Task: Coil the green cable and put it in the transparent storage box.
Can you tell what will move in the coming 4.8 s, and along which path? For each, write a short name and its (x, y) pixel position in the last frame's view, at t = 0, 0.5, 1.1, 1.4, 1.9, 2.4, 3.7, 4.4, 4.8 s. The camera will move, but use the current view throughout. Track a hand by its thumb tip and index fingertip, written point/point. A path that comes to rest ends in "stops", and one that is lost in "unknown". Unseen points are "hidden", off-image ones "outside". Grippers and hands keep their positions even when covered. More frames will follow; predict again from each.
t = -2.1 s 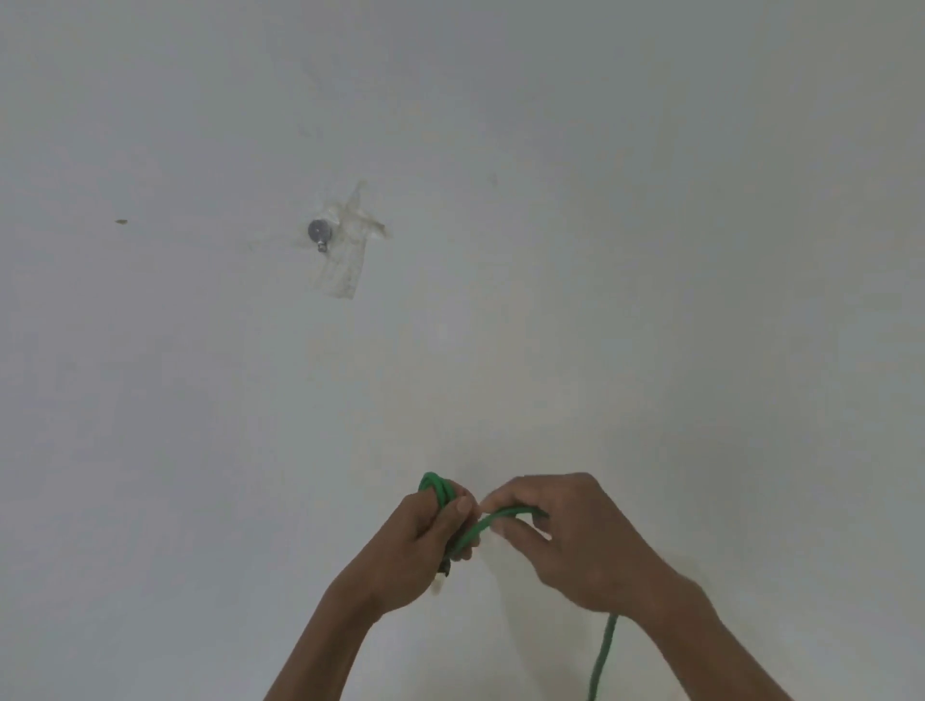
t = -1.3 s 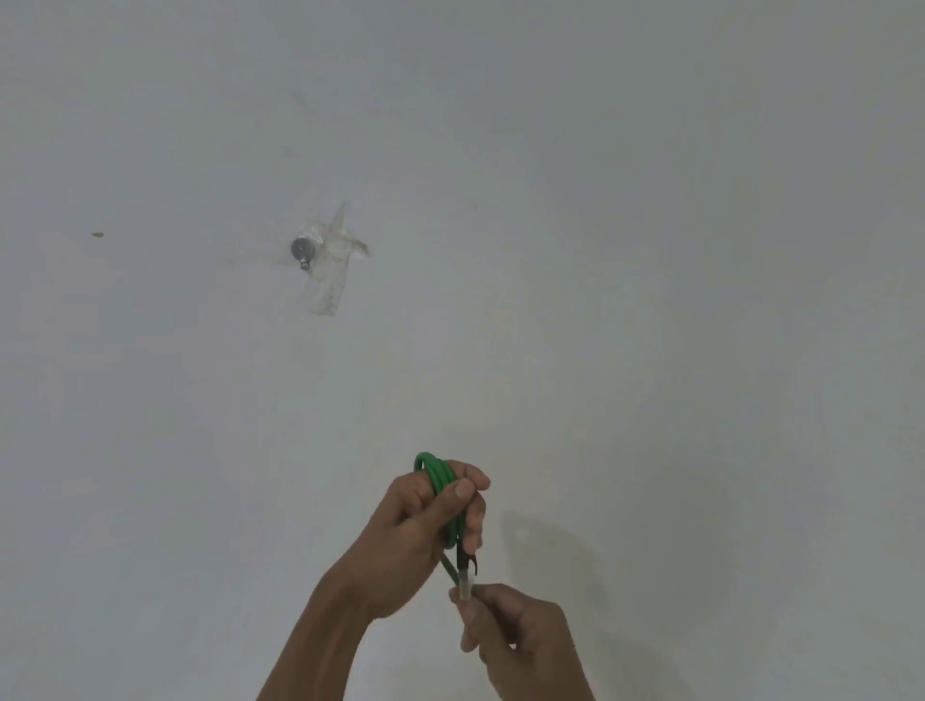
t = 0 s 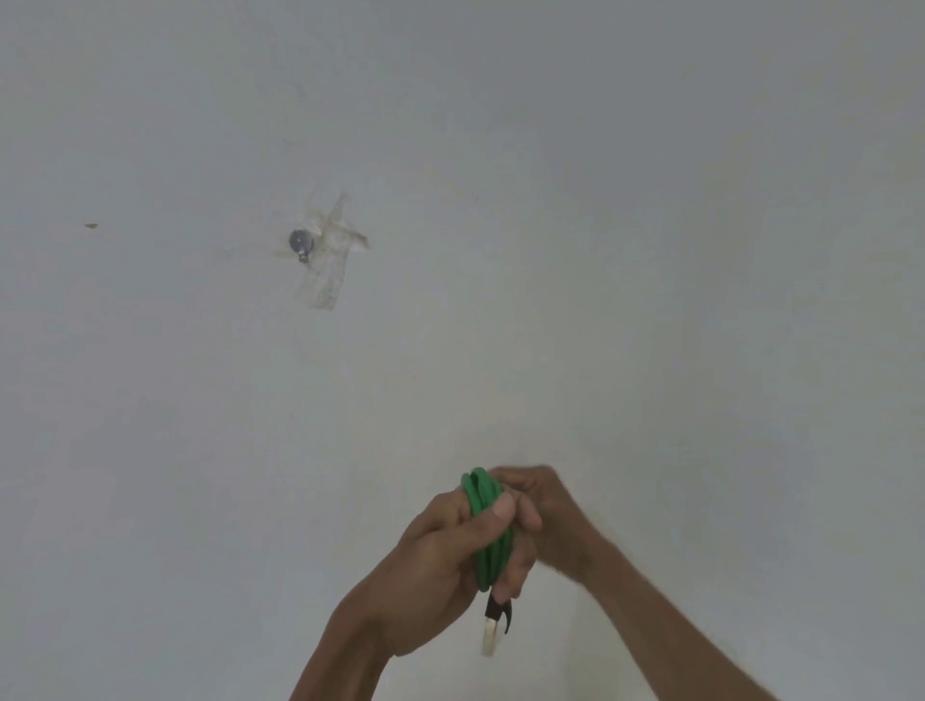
green cable: (488, 529) (439, 463) (475, 553) (471, 542) (468, 534) (466, 520) (455, 528) (427, 591) (395, 595)
left hand: (514, 494)/(538, 533) (464, 450)/(477, 453) (448, 463)/(495, 583) (466, 456)/(478, 576) (450, 483)/(476, 587) (438, 470)/(469, 520) (421, 480)/(429, 538) (400, 552)/(427, 605) (354, 554)/(382, 620)
right hand: (476, 499)/(472, 516) (456, 577)/(438, 572) (472, 510)/(491, 498) (474, 487)/(493, 510) (458, 489)/(475, 512) (469, 477)/(477, 505) (447, 531)/(440, 503) (445, 601)/(442, 574) (416, 608)/(402, 589)

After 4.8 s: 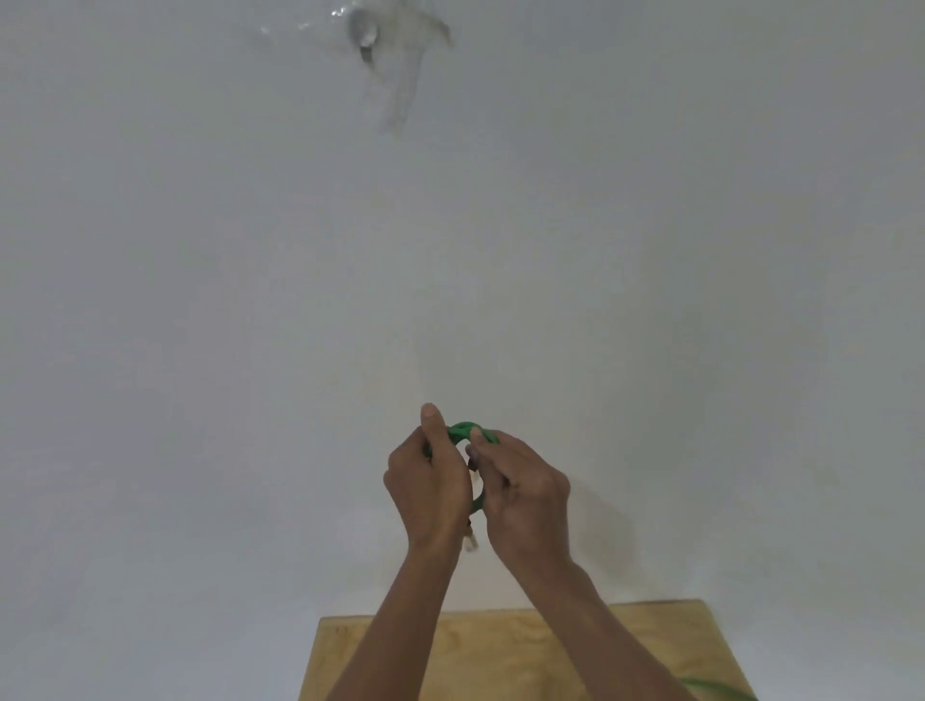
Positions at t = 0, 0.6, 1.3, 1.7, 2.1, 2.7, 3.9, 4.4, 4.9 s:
green cable: (468, 441) (462, 651) outside outside outside outside stops
green cable: (715, 687) (715, 687) (715, 687) (715, 687) (715, 687) (715, 687) (583, 526) (485, 558) (588, 446)
left hand: (425, 403)/(455, 463) (408, 578)/(455, 608) outside outside outside (464, 657)/(457, 639) (480, 598)/(471, 616) (439, 528)/(432, 551) (435, 503)/(426, 535)
right hand: (485, 454)/(472, 437) (485, 626)/(482, 613) outside outside outside (595, 670)/(587, 668) (574, 539)/(571, 541) (465, 549)/(456, 498) (590, 416)/(584, 418)

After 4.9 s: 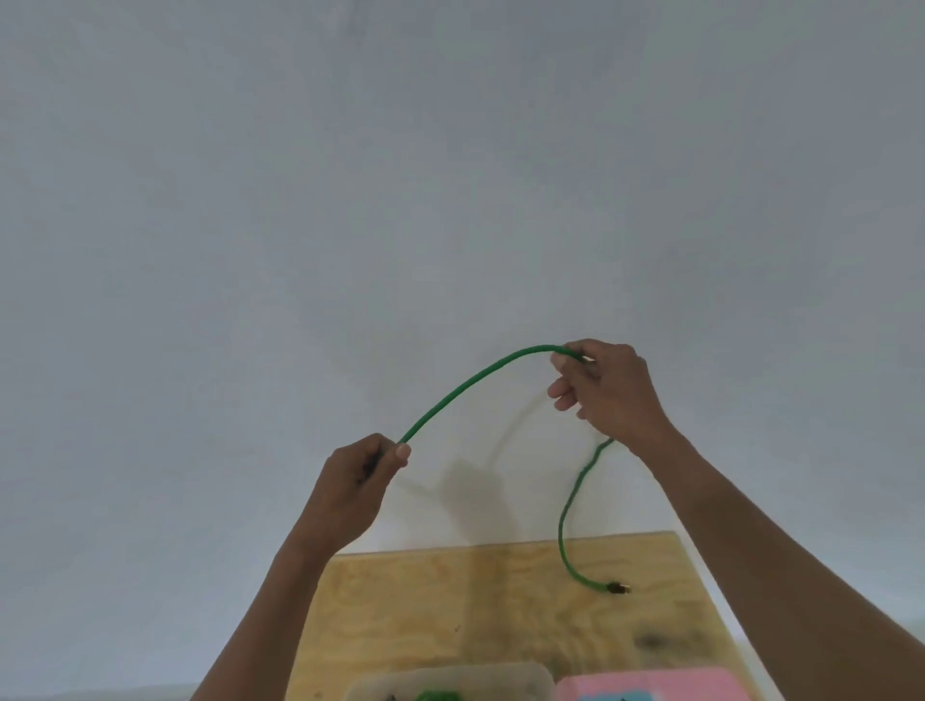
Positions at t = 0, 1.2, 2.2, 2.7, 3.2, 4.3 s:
green cable: (528, 351) (536, 374) (520, 333) (551, 299) (561, 256) (556, 298)
left hand: (409, 439)/(402, 470) (555, 315)/(582, 329) (508, 259)/(523, 270) (525, 250)/(578, 324) (575, 193)/(612, 205) (549, 238)/(585, 327)
right hand: (560, 356)/(555, 358) (525, 337)/(501, 352) (535, 351)/(532, 362) (542, 283)/(551, 252) (543, 299)/(538, 325) (552, 309)/(569, 274)

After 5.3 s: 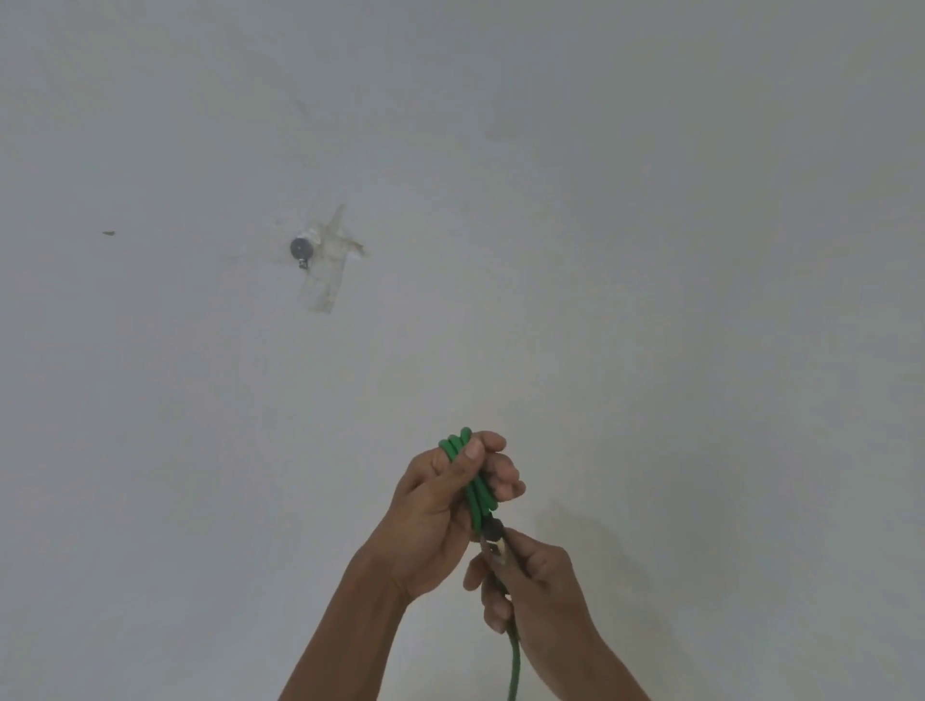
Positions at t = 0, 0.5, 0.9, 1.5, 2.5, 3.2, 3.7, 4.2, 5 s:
green cable: (471, 484) (449, 502) (459, 509) (466, 547) (454, 466) (466, 536) (471, 514) (469, 536) (452, 519)
left hand: (480, 443)/(507, 451) (454, 456)/(485, 475) (453, 449)/(498, 498) (460, 456)/(510, 548) (434, 408)/(488, 442) (441, 449)/(502, 565) (472, 437)/(488, 533) (424, 451)/(448, 523) (418, 462)/(419, 523)
right hand: (480, 540)/(456, 538) (480, 568)/(470, 573) (459, 550)/(440, 546) (462, 521)/(473, 490) (473, 564)/(459, 547) (478, 486)/(489, 502) (478, 466)/(489, 484) (453, 470)/(464, 487) (449, 524)/(459, 520)

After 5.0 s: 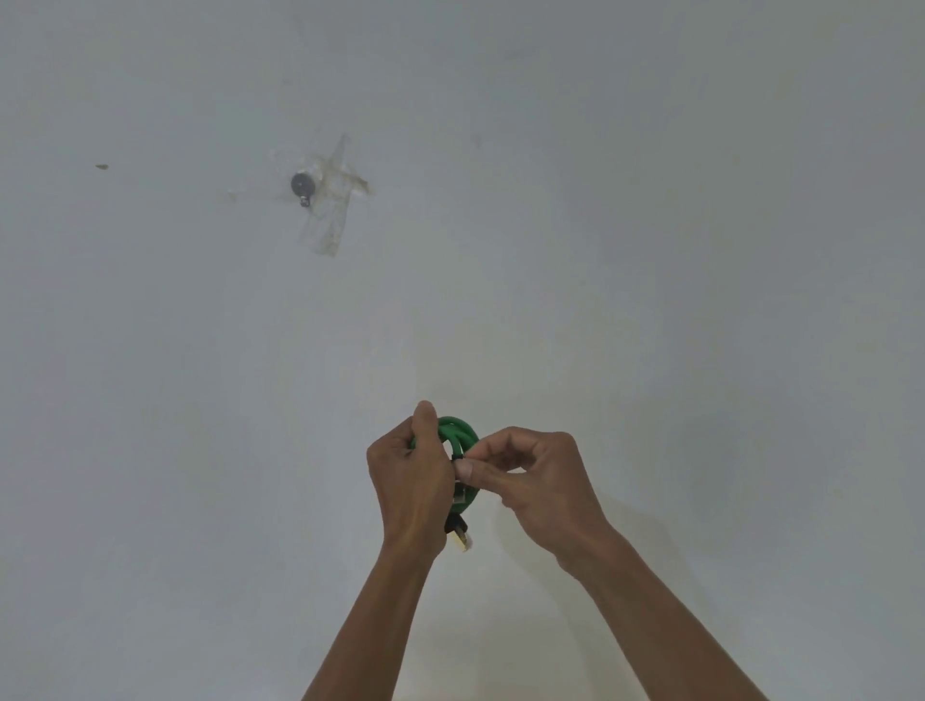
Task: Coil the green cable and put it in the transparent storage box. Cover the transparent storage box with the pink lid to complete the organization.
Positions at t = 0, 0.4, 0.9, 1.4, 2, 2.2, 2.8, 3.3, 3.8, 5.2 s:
green cable: (458, 460) (469, 468) (472, 462) (463, 487) (451, 504) (451, 513) (438, 561) outside outside outside
left hand: (425, 405)/(425, 463) (430, 415)/(435, 474) (462, 415)/(478, 453) (458, 448)/(473, 465) (442, 457)/(462, 488) (434, 460)/(453, 501) (404, 500)/(443, 527) outside outside outside
right hand: (455, 464)/(465, 460) (465, 465)/(463, 437) (468, 460)/(475, 428) (463, 475)/(467, 476) (461, 489)/(455, 481) (451, 496)/(445, 477) (457, 543)/(451, 528) outside outside outside

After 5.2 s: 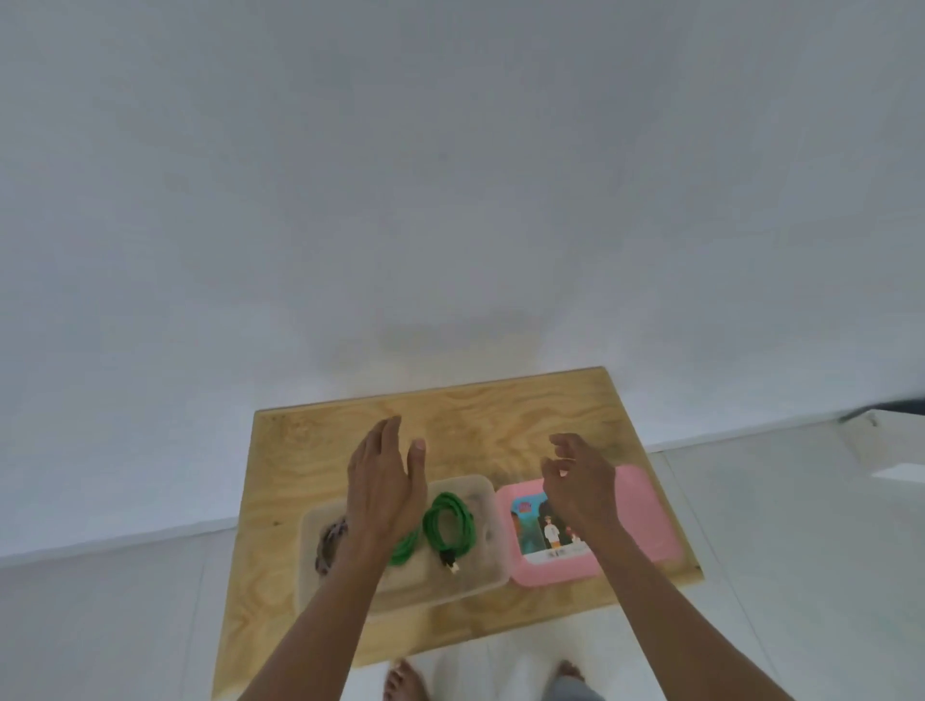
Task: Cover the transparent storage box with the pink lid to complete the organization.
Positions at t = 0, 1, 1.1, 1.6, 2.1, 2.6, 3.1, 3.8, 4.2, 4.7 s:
pink lid with picture label: (585, 525) (598, 506) (600, 502) (618, 494) (590, 496) (420, 562) (404, 547) stops
left hand: (418, 441)/(397, 417) (581, 511)/(530, 481) (584, 507)/(529, 479) (601, 499)/(550, 475) (579, 497)/(509, 466) (406, 565)/(338, 532) (393, 552)/(331, 524) (387, 559)/(325, 532) (386, 557)/(327, 519) (385, 552)/(326, 515)
right hand: (550, 461)/(550, 442) (629, 503)/(633, 475) (630, 501)/(636, 472) (648, 496)/(662, 464) (619, 493)/(637, 446) (464, 560)/(492, 503) (447, 543)/(475, 495) (441, 548)/(467, 502) (440, 541)/(465, 488) (438, 535)/(466, 485)

